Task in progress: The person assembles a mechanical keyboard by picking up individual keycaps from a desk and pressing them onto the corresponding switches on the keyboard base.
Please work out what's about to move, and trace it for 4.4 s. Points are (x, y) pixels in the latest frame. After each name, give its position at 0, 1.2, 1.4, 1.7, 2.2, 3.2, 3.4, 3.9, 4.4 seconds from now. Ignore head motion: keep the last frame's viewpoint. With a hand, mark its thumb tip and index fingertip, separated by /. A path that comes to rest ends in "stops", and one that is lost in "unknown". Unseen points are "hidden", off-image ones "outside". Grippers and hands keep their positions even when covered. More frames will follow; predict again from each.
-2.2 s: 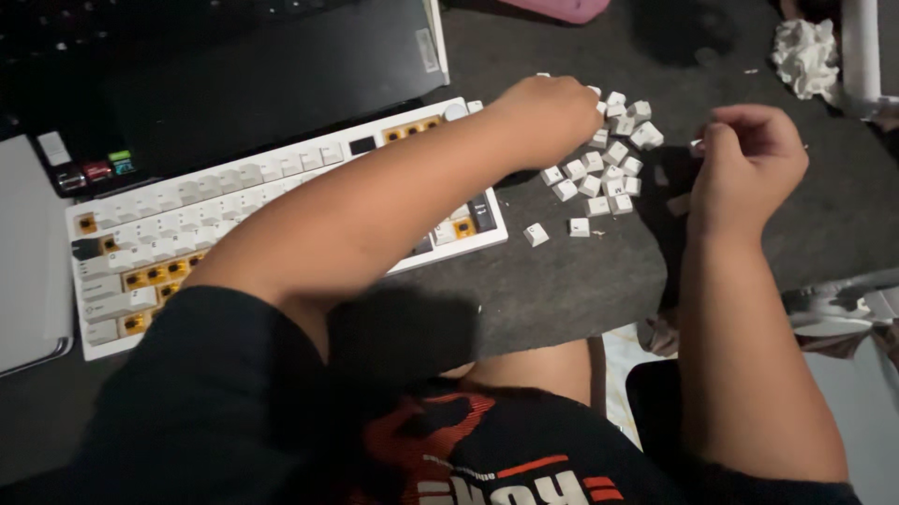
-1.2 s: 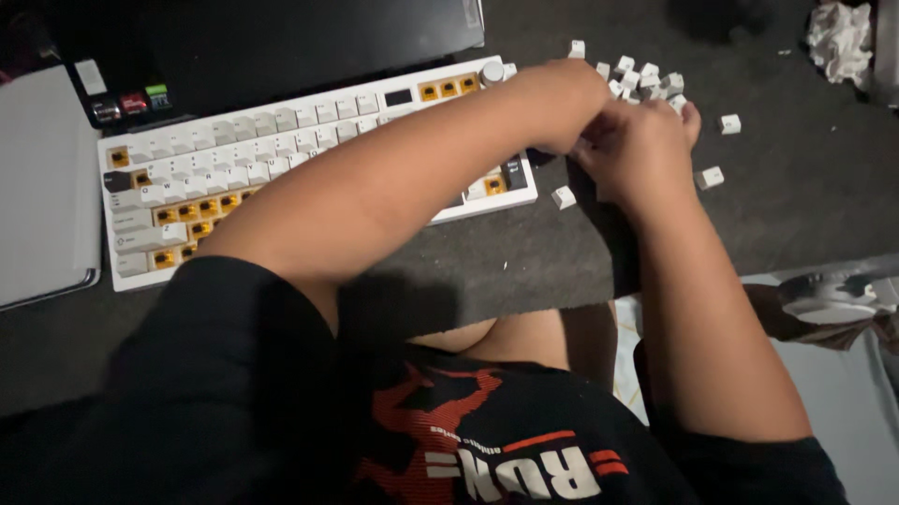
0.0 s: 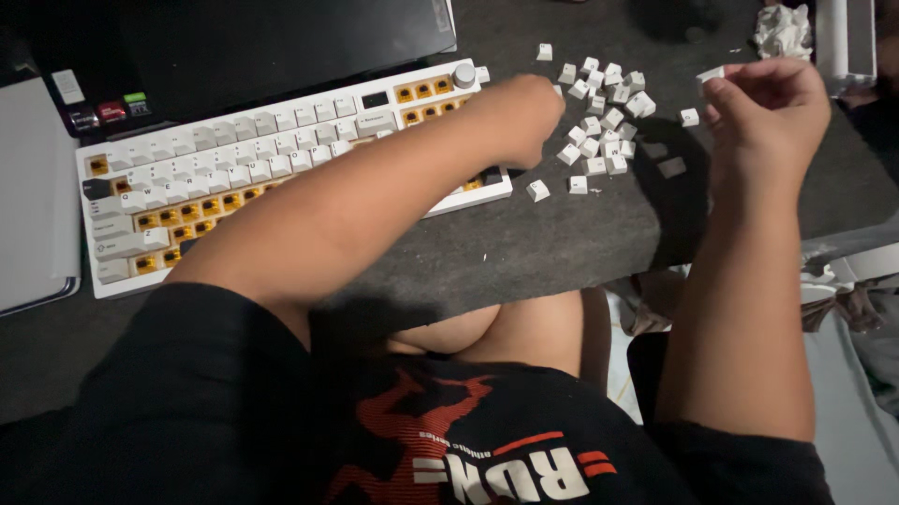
white S keycap: hidden (398, 157) (403, 141) (399, 131) (401, 128) (415, 126) stops
white A keycap: (711, 76) hidden hidden (379, 185) (378, 184) (393, 181) stops
left hand: (519, 149)/(532, 137) (379, 142)/(412, 121) (360, 133)/(415, 116) (318, 123)/(406, 117) (302, 117)/(411, 109) (325, 119)/(424, 95) (320, 119)/(419, 93) (337, 124)/(425, 96) (341, 129)/(422, 98)
right hand: (714, 84)/(747, 72) (377, 195)/(379, 188) (372, 188)/(370, 176) (543, 106)/(553, 91) (685, 106)/(683, 91) (641, 113)/(631, 82) (654, 120)/(657, 97) (621, 100)/(617, 86) (626, 94)/(624, 76)

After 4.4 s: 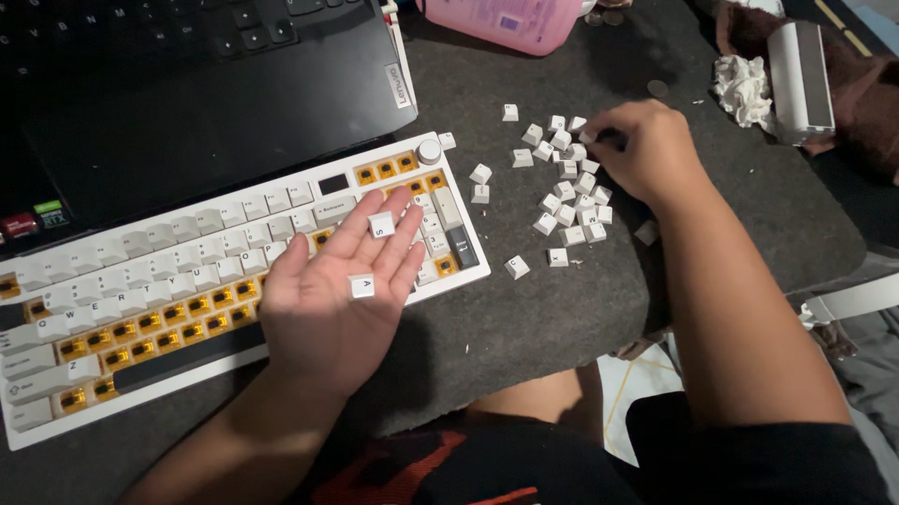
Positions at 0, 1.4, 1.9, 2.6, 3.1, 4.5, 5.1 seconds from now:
white S keycap: (381, 224) (134, 213) (102, 252) (111, 254) (132, 255) (302, 225) (309, 228)
white A keycap: (362, 288) (156, 290) (131, 324) (136, 325) (147, 325) (289, 288) (296, 289)
white symbol keycap: (584, 137) (401, 232) (301, 263) (307, 264) hidden hidden hidden
left hand: (300, 232)/(388, 192) (7, 268)/(121, 175) outside/(86, 210) outside/(99, 212) (18, 299)/(132, 212) (195, 249)/(292, 188) (218, 245)/(303, 196)
right hand: (596, 148)/(591, 131) (410, 244)/(397, 220) (303, 269)/(302, 257) (332, 280)/(312, 271) (298, 320)/(306, 264) (594, 177)/(589, 164) (634, 166)/(626, 158)

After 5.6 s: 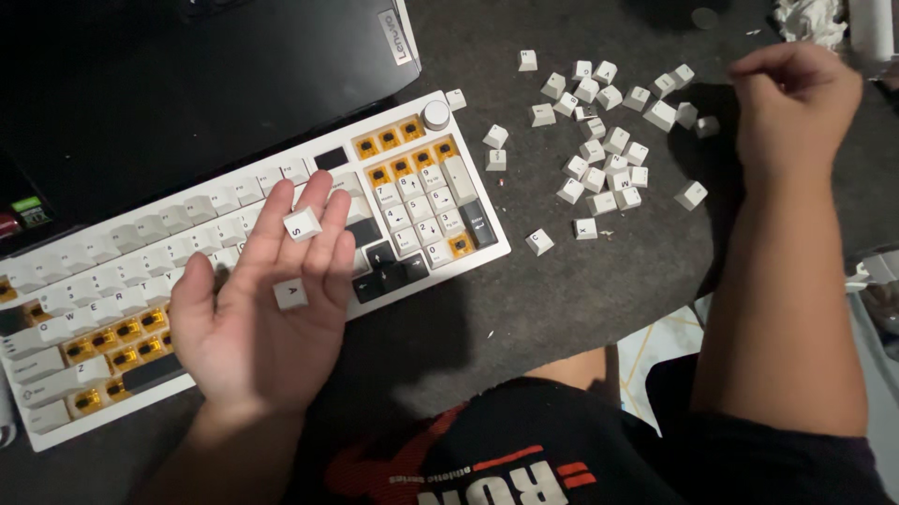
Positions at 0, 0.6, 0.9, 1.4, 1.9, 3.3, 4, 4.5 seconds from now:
white S keycap: (302, 224) (298, 224) (288, 230) (271, 231) (293, 274) outside outside outside
white A keycap: (289, 293) (285, 291) (276, 296) (264, 296) (276, 324) (27, 322) (48, 338) hidden
left hand: (192, 256)/(290, 186) (190, 248)/(294, 186) (182, 256)/(286, 189) (153, 261)/(259, 190) (175, 275)/(296, 232) outside outside outside
right hand: (749, 77)/(738, 68) (794, 80)/(801, 68) (842, 80)/(850, 77) (677, 153)/(681, 137) unknown

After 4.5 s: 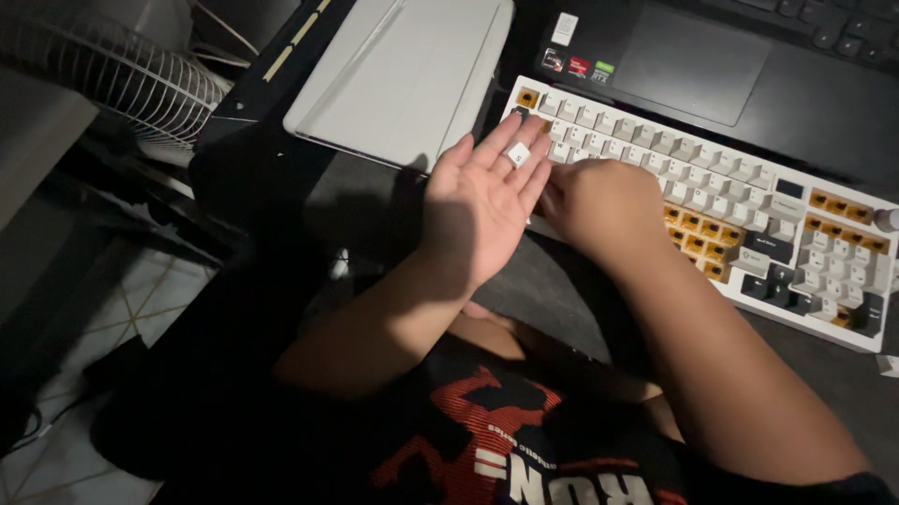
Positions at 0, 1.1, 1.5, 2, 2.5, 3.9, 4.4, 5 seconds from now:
white S keycap: (517, 153) (557, 181) (564, 162) (577, 157) (561, 164) (608, 158) (604, 145) (573, 172)
left hand: (465, 138)/(519, 114) (523, 141)/(569, 145) (563, 163)/(565, 127) (579, 155)/(597, 68) (553, 111)/(554, 68) (589, 163)/(605, 139) (588, 155)/(598, 133) (564, 131)/(573, 104)
right hand: (545, 186)/(562, 189) (575, 195)/(563, 155) (571, 180)/(581, 153) (582, 175)/(581, 147) (564, 176)/(573, 162) (629, 147)/(612, 122) (598, 160)/(610, 133) (581, 183)/(580, 174)

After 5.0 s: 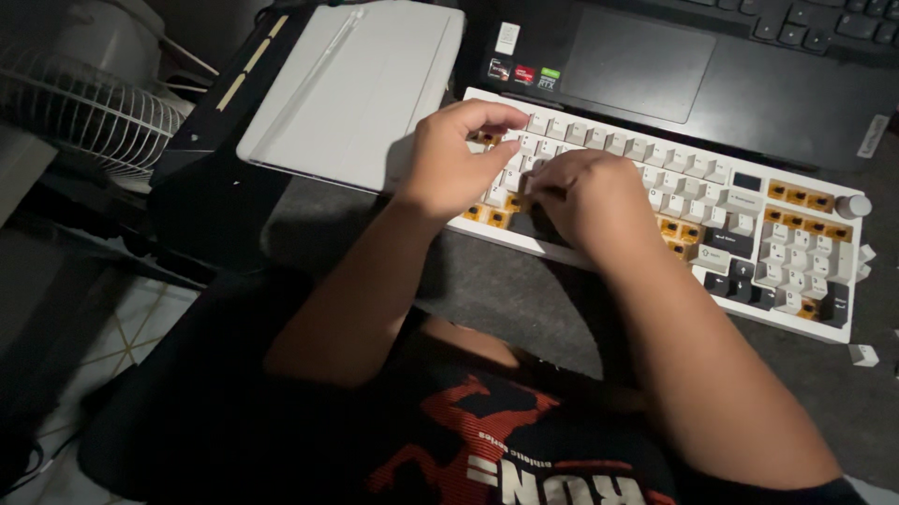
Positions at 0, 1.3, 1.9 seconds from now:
left hand: (517, 145)/(522, 119) (516, 137)/(521, 116) (530, 131)/(537, 114)
right hand: (539, 194)/(536, 185) (517, 200)/(533, 178) (514, 219)/(536, 184)

